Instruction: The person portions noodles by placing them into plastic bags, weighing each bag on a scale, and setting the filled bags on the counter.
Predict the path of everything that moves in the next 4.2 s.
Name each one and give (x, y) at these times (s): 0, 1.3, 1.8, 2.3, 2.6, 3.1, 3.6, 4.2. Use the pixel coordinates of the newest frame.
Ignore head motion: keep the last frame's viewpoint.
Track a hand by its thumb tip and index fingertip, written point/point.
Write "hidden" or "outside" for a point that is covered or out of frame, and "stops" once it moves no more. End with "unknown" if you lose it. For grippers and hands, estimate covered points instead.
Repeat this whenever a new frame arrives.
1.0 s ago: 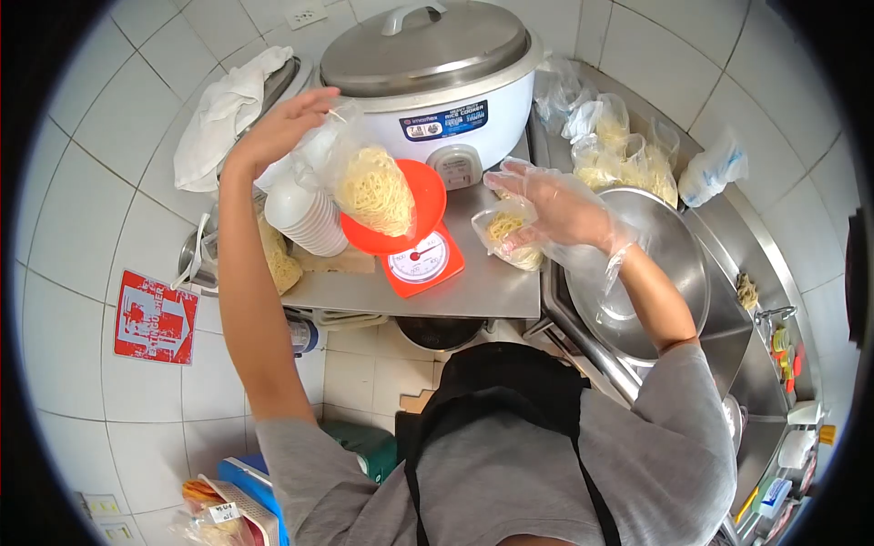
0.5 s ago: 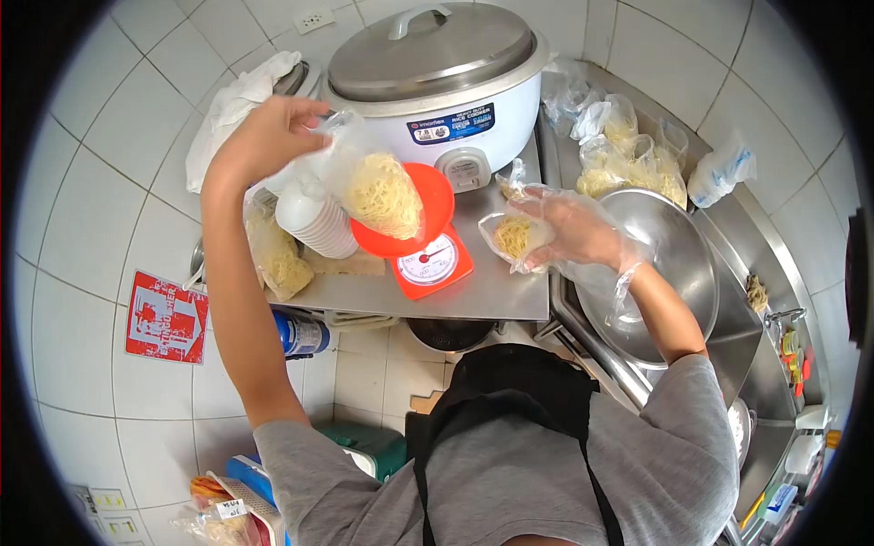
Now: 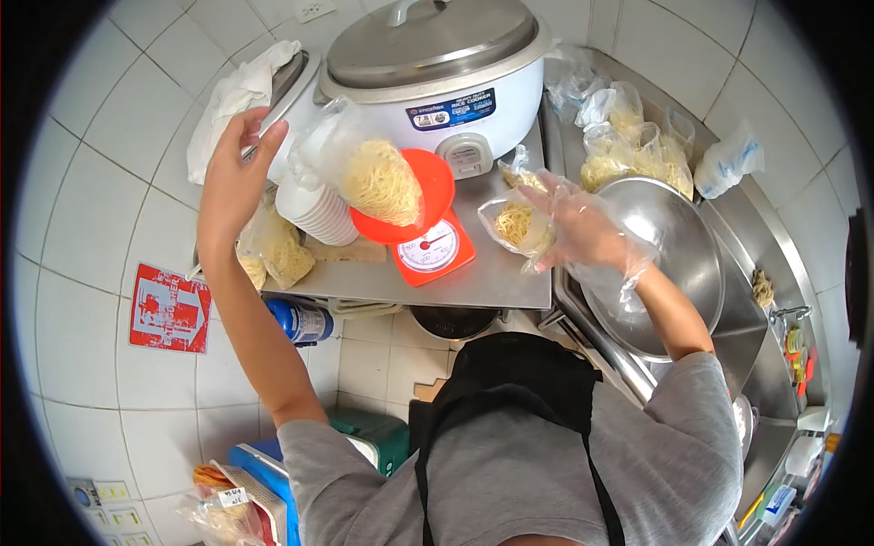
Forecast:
full clear bag of noodles: (378, 179) (589, 121) (590, 155) (584, 148) stops
partly filled clear bag of noodles: (516, 225) (608, 118) (621, 119) stops
large steel mixing bowl: (650, 266) (650, 266) (643, 273) (745, 345) (699, 347) (676, 338) stops
left hand: (285, 126)/(265, 115) (596, 77)/(591, 77) (618, 144)/(606, 123) (642, 179)/(638, 143) (609, 275)/(611, 250) (664, 342)/(665, 337) (685, 297)/(681, 307) (682, 335)/(676, 331)
right hand: (544, 262)/(526, 184) (632, 114)/(632, 105) (707, 300)/(711, 305) (777, 360)/(784, 351) (725, 375)/(729, 376) (695, 369)/(702, 380) (676, 334)/(671, 324) (687, 346)/(697, 336)

